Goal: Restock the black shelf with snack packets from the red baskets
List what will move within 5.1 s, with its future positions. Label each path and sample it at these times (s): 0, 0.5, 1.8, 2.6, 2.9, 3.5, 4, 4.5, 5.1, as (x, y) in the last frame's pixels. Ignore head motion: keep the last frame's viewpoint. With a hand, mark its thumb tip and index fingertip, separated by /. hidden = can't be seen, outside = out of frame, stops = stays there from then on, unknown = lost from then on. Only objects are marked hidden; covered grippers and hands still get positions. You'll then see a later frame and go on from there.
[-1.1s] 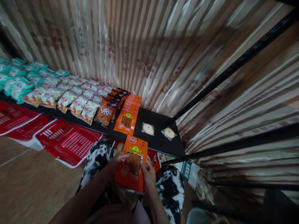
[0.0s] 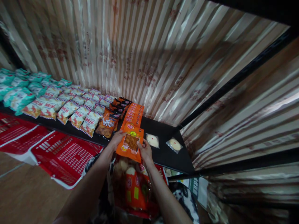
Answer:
left hand: (129, 135)/(128, 134) (124, 132)/(124, 129) (126, 130)/(128, 127) (133, 132)/(134, 127) stops
right hand: (138, 142)/(140, 139) (137, 137)/(140, 134) (136, 136)/(138, 133) unknown

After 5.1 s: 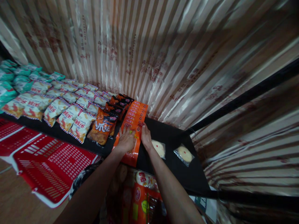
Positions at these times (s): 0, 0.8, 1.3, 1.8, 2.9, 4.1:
right hand: (145, 125)/(142, 122) (141, 132)/(140, 123) (142, 132)/(141, 123) (141, 132)/(140, 125) (142, 132)/(142, 124) (146, 125)/(144, 117)

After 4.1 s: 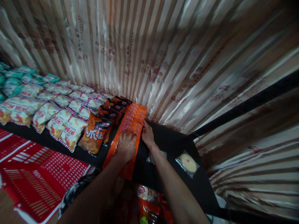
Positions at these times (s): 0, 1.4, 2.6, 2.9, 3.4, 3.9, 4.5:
orange snack stick packet: (121, 158) (121, 156) (122, 157) (121, 157) (121, 157) (122, 157) (122, 151)
left hand: (134, 143)/(137, 135) (135, 143)/(137, 136) (130, 141)/(131, 134) (130, 142)/(130, 134) (129, 141)/(129, 134) (129, 141)/(129, 139) (146, 217)/(151, 212)
right hand: (145, 130)/(142, 121) (140, 154)/(137, 145) (139, 155)/(137, 145) (140, 155)/(138, 144) (140, 154)/(138, 145) (140, 154)/(137, 146) (144, 212)/(138, 201)

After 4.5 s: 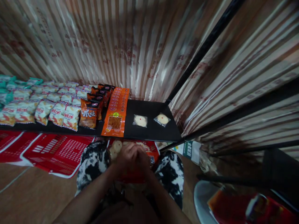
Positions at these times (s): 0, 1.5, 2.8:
orange snack packet with yellow label: (132, 170) (134, 166) (133, 161)
left hand: (135, 151)/(140, 149) (130, 163)/(128, 162) (126, 147)/(127, 149)
right hand: (136, 152)/(132, 149) (143, 153)/(142, 154) (140, 156)/(138, 153)

